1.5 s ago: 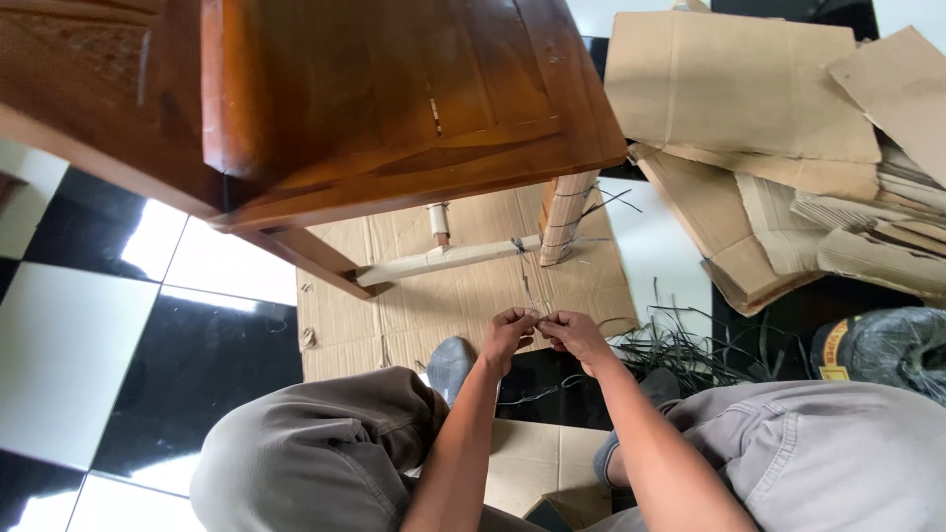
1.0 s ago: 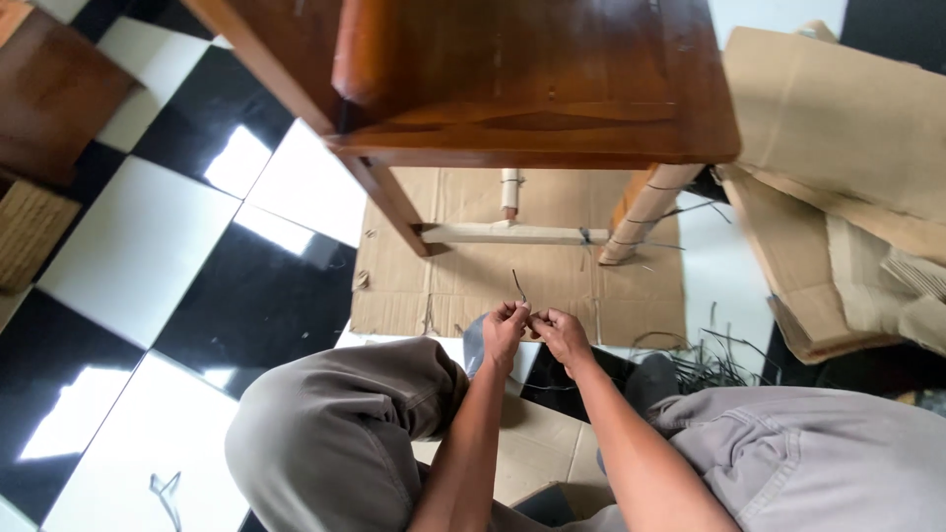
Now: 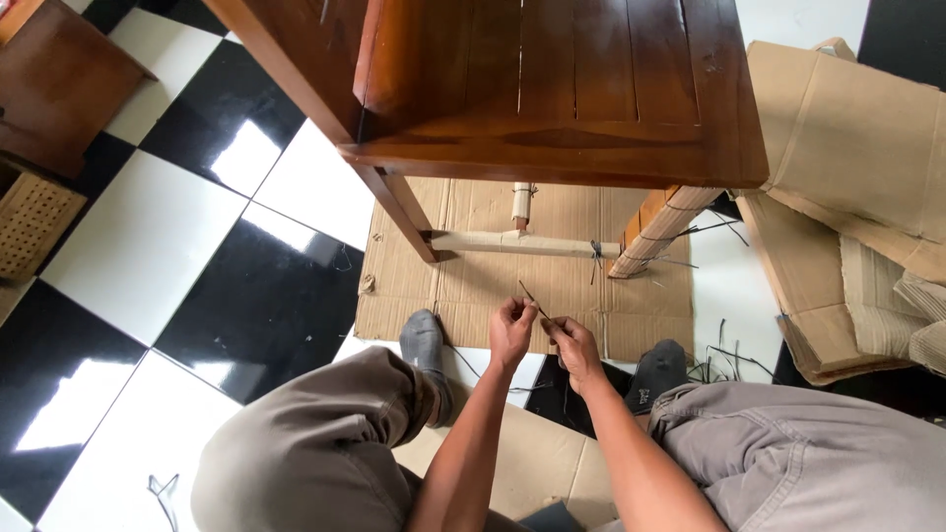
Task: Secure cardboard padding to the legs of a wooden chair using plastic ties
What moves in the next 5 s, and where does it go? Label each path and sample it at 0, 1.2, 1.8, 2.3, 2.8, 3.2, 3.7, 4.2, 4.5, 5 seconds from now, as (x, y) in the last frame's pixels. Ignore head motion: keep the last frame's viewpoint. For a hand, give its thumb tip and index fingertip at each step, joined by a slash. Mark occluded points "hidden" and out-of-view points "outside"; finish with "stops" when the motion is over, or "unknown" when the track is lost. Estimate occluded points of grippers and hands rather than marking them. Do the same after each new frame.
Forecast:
black plastic tie (first): (544, 315) (564, 351) (556, 342) (553, 302) (557, 277) stops
left hand: (536, 305)/(534, 308) (553, 279)/(545, 278) (555, 281)/(548, 268) (555, 279)/(552, 273) (554, 276)/(550, 276) (559, 275)/(555, 276) (559, 272)/(554, 272) (559, 283)/(553, 273) (564, 274)/(552, 274) (562, 269)/(554, 272)
right hand: (546, 322)/(546, 330) (576, 304)/(571, 300) (567, 297)/(566, 296) (563, 299)/(551, 299) (565, 281)/(561, 285) (568, 262)/(563, 269) (577, 248)/(568, 261) (579, 248)/(573, 253) (579, 282)/(578, 295) (560, 291)/(560, 285)

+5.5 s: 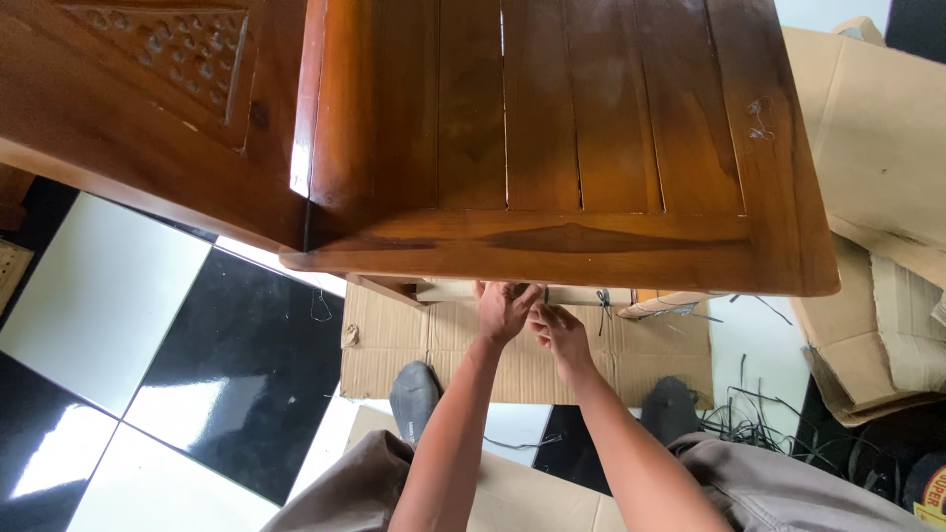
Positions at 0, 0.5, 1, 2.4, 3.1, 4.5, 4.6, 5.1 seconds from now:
left hand: (537, 287)/(536, 286) (540, 275)/(531, 284) (541, 288)/(539, 286) (536, 299)/(539, 277) (537, 292)/(541, 282) (519, 269)/(522, 275) (520, 269)/(518, 275) (525, 273)/(523, 285)
right hand: (540, 305)/(532, 316) (540, 321)/(537, 330) (541, 324)/(544, 333) (545, 297)/(552, 300) (543, 303)/(535, 309) (550, 322)/(546, 318) (549, 324)/(547, 319) (550, 303)/(546, 293)

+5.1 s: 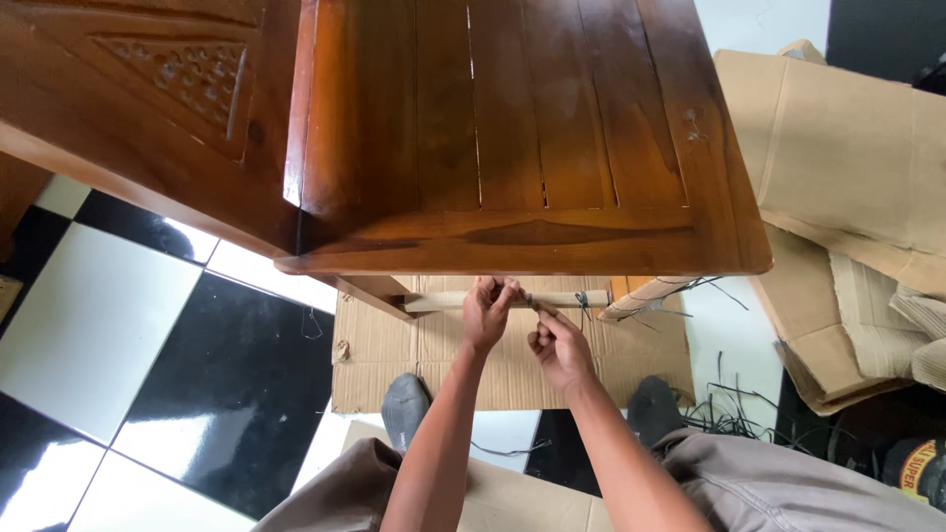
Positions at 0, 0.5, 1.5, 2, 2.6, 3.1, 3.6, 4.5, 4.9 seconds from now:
left hand: (515, 284)/(514, 296) (529, 289)/(529, 296) (523, 307)/(526, 305) stops

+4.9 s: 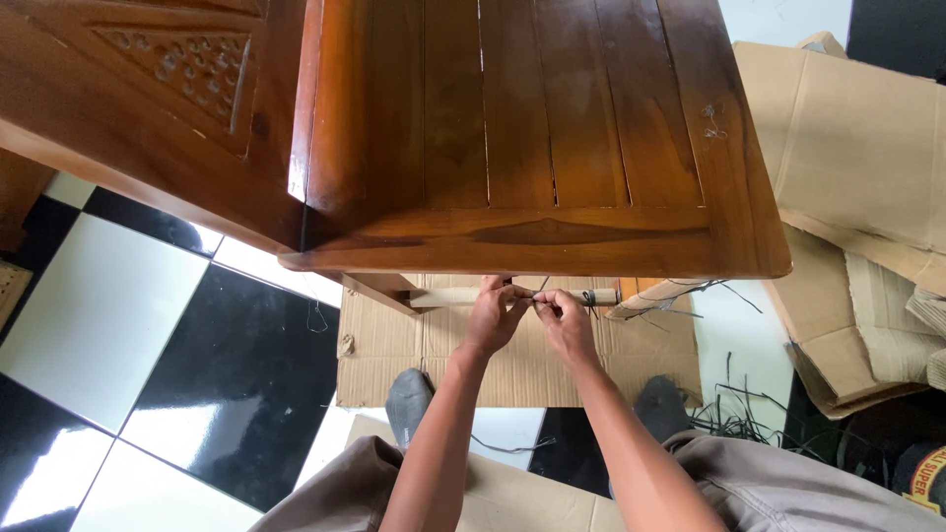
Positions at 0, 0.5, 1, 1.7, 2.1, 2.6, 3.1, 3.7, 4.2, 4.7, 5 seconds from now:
black plastic tie (first): (534, 299) (533, 297) (535, 297) (536, 301) (580, 305) stops
black plastic tie (second): hidden hidden hidden hidden hidden hidden (712, 390) (712, 390) (712, 390) (712, 390) (694, 375)
left hand: (528, 306)/(532, 299) (527, 304)/(531, 299) (525, 297)/(525, 296) (524, 295)/(526, 295) (529, 298)/(529, 280) (551, 380)/(555, 355) (591, 399)/(589, 389) (619, 415)/(616, 406) (626, 423)/(626, 416) (619, 423)/(617, 416) (611, 418)/(611, 412)
right hand: (536, 307)/(533, 301) (535, 306)/(533, 301) (539, 314)/(540, 313) (537, 325)/(541, 328) (566, 353)/(565, 351) (592, 379)/(590, 379) (597, 387)/(592, 387) (689, 406)/(681, 399) (701, 423)/(700, 411) (702, 411)/(707, 389) (692, 401)/(697, 379)

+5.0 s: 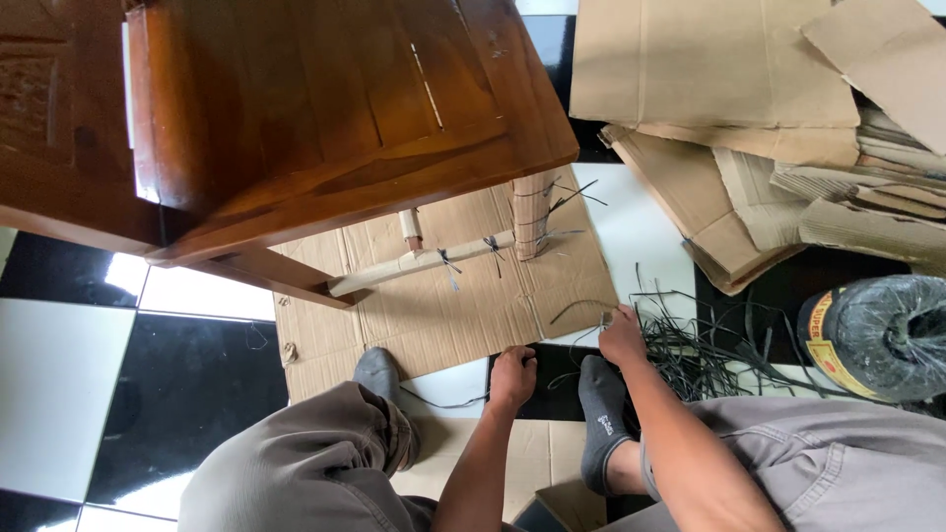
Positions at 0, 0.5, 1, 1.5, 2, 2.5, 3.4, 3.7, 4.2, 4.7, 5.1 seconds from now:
black plastic tie (second): (588, 303) (534, 327) (469, 343) (441, 331) (466, 308) (462, 301) (419, 276) (419, 280) (429, 276) (407, 251) (424, 248)
left hand: (530, 362)/(532, 356) (530, 323)/(529, 323) (484, 320)/(485, 323) (451, 313)/(453, 315) (447, 273)/(437, 256) (446, 258)/(439, 247) (443, 249)/(444, 259) (440, 245)/(437, 248) (435, 245)/(434, 246) (438, 250)/(436, 251) (442, 253)/(440, 251)
right hand: (610, 330)/(614, 311) (550, 326)/(548, 323) (488, 332)/(490, 327) (462, 334)/(466, 329) (485, 303)/(485, 308) (476, 289)/(482, 296) (451, 265)/(452, 264) (449, 267)/(453, 265) (449, 270)/(452, 271) (442, 266)/(447, 281) (452, 230)/(449, 236)

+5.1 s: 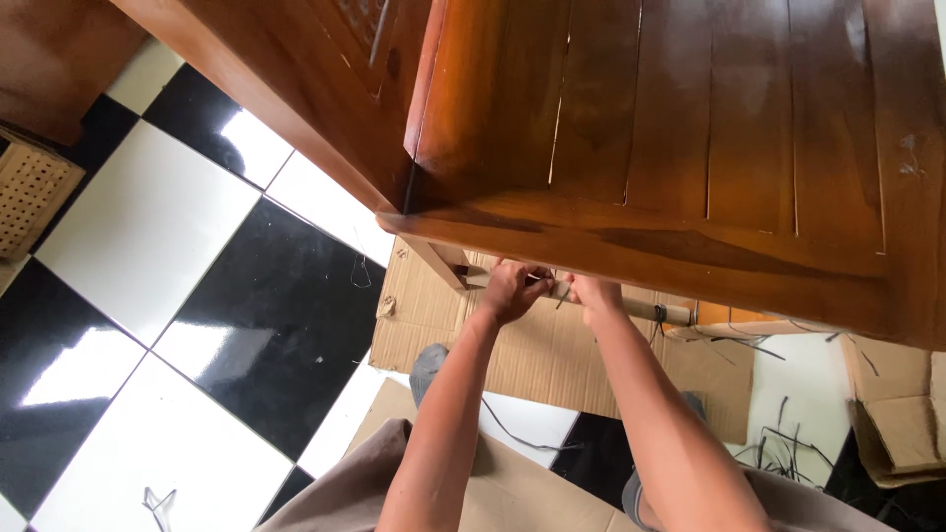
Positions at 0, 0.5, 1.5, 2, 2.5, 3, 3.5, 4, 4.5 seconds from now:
right hand: (573, 264)/(567, 268) (573, 256)/(570, 253) (583, 228)/(587, 226) (582, 265)/(589, 266) (567, 309)/(568, 304) (554, 312)/(559, 291) (551, 309)/(555, 293) (546, 302)/(539, 316) (543, 318)/(547, 325)

